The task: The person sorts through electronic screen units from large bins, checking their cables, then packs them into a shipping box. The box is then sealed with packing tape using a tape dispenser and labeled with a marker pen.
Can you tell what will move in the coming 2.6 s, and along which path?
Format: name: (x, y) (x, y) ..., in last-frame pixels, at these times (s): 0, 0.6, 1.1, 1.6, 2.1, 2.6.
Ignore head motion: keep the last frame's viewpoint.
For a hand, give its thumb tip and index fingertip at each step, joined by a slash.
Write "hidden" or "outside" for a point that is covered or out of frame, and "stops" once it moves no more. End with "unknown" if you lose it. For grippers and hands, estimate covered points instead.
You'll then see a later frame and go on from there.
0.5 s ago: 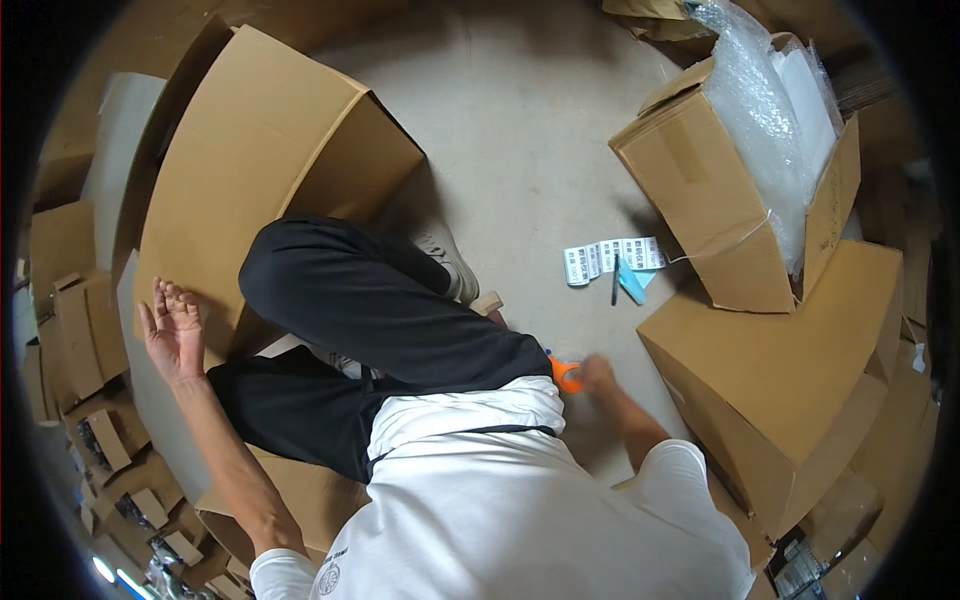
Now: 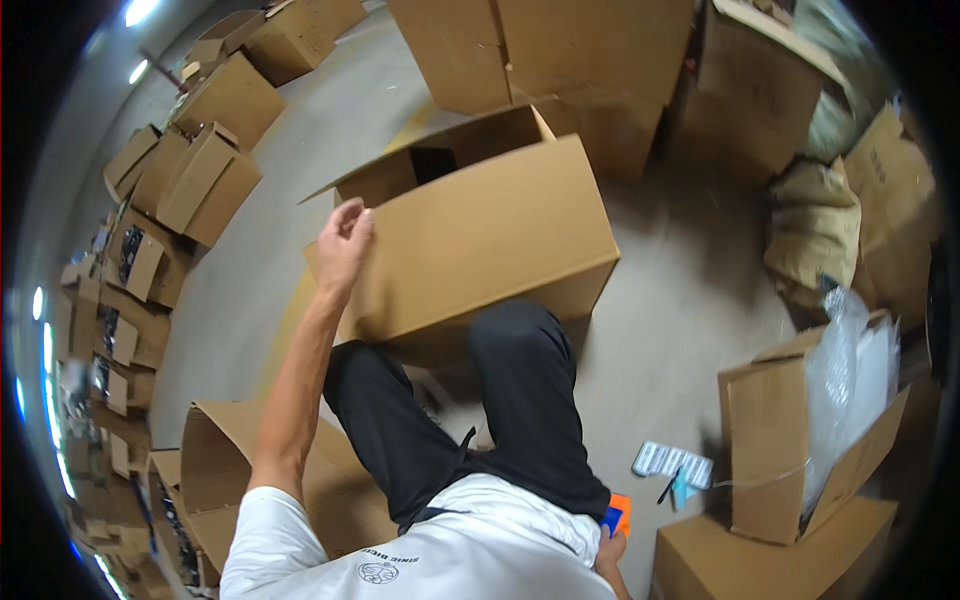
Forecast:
blue and orange tape dispenser: (617, 517) (542, 198) (460, 188) (451, 187) (433, 161) (432, 166)
left hand: (362, 209)/(371, 209) (406, 229)/(399, 209) (394, 179)/(408, 189) (431, 146)/(437, 156) (426, 122)/(425, 123) (422, 141)/(425, 154)
right hand: (604, 525)/(609, 533) (568, 200)/(551, 200) (468, 185)/(470, 202) (462, 186)/(467, 203) (430, 150)/(443, 169) (428, 158)/(437, 175)

